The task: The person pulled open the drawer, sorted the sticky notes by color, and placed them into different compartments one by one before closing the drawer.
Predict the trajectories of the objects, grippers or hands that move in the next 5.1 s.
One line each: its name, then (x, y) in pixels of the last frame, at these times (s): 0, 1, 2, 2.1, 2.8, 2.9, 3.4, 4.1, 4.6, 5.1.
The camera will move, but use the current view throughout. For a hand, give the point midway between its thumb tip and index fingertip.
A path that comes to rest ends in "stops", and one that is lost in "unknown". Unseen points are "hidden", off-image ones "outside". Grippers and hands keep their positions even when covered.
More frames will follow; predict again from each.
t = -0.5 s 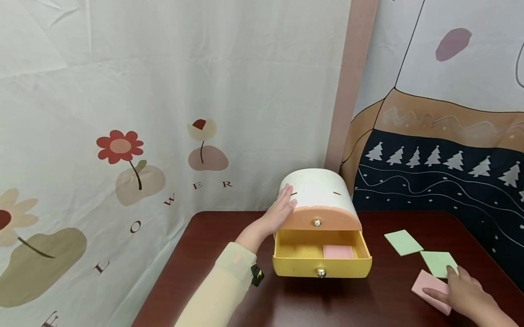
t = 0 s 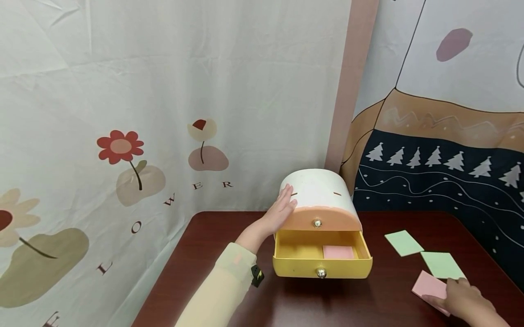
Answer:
pink sticky note pad: (431, 292) (431, 290) (428, 286) (427, 285) (419, 280) (419, 279) (414, 272) (409, 256) (402, 249) (393, 244)

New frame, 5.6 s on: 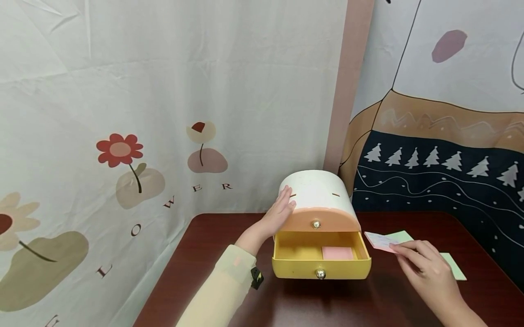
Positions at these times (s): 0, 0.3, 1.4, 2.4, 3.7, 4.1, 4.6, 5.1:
pink sticky note pad: (382, 243) (378, 243) (355, 248) (342, 245) (331, 240) stops
right hand: (388, 253) (384, 257) (358, 261) (343, 254) (331, 243) stops

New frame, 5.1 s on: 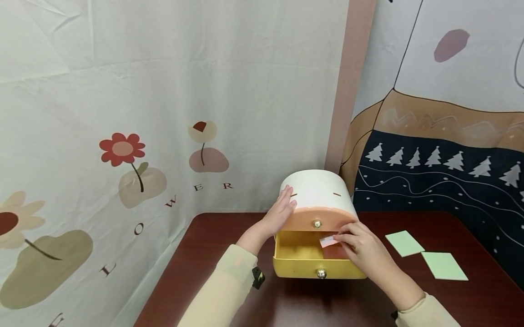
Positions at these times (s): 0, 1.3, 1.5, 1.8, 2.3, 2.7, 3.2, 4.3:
right hand: (330, 242) (328, 247) (329, 247) (330, 246) (332, 247) (329, 270) (322, 284) (311, 277)

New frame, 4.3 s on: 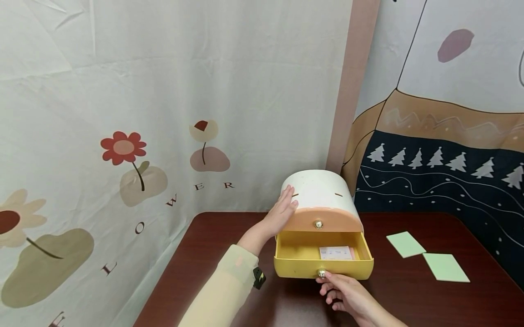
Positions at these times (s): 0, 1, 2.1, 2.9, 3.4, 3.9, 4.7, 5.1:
yellow drawer: (323, 265) (322, 258) (321, 251) (320, 244) stops
right hand: (313, 278) (312, 269) (310, 259) (308, 251) (307, 248) (307, 247) (315, 255) (316, 267)

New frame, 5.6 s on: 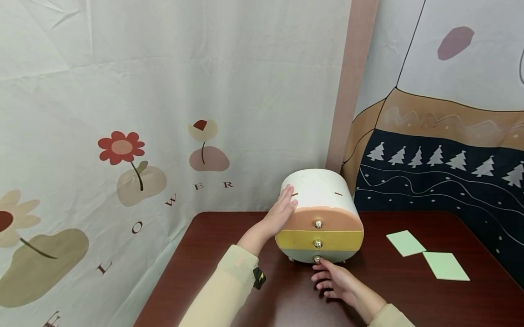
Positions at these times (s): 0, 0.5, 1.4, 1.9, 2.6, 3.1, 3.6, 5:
gray-green drawer: (318, 256) (318, 256) (318, 256) (318, 257) (319, 258) (318, 258) (319, 265) (320, 267)
right hand: (307, 265) (306, 263) (307, 263) (307, 264) (308, 265) (308, 266) (307, 275) (309, 278)

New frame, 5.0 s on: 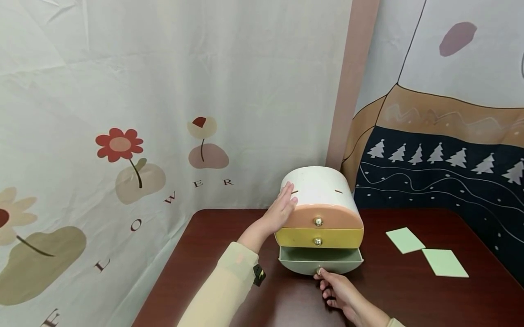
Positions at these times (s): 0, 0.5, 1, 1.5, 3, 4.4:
right hand: (309, 276) (308, 278) (309, 282) (309, 283) (405, 257) (433, 259)

